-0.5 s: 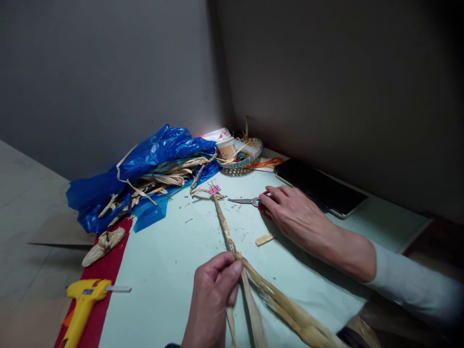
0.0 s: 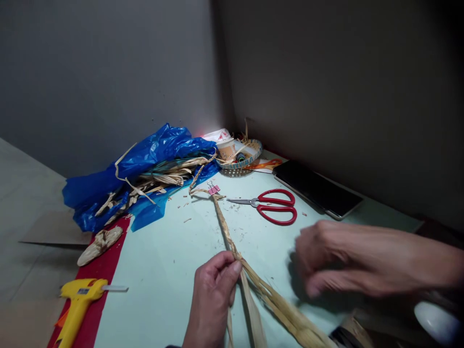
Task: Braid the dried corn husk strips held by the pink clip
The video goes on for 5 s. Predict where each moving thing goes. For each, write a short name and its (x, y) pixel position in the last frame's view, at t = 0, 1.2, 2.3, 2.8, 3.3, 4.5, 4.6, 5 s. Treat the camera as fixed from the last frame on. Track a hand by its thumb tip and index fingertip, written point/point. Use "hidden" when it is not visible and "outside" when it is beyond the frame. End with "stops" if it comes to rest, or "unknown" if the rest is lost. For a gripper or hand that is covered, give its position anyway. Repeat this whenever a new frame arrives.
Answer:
braided dried corn husk strips: (238, 257) (236, 257) (241, 263) (240, 263) (247, 263) (246, 265) (244, 266) (242, 268)
left hand: (246, 258)/(242, 273) (243, 273)/(254, 276) (247, 268)/(247, 263) (237, 282)/(244, 297) (244, 288)/(251, 310) (251, 268)/(254, 289) (251, 269)/(255, 275) (252, 273)/(253, 265)

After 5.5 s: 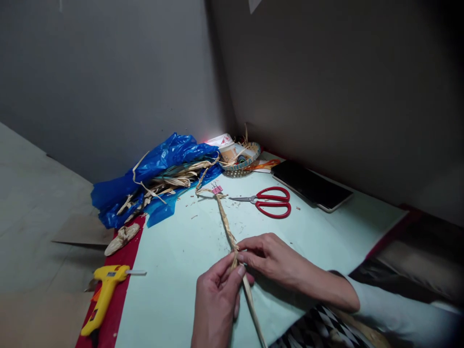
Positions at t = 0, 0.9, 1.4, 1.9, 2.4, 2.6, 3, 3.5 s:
left hand: (248, 262)/(245, 257) (233, 274)/(244, 276) (248, 257)/(251, 263) (246, 258)/(250, 261) (243, 262)/(244, 258) (242, 262)/(234, 262) (236, 273)/(238, 283) (235, 270)/(238, 269)
right hand: (238, 255)/(242, 273) (243, 256)/(244, 273) (249, 257)/(249, 277) (266, 294)/(245, 286) (239, 262)/(242, 275) (240, 261)/(240, 278) stops

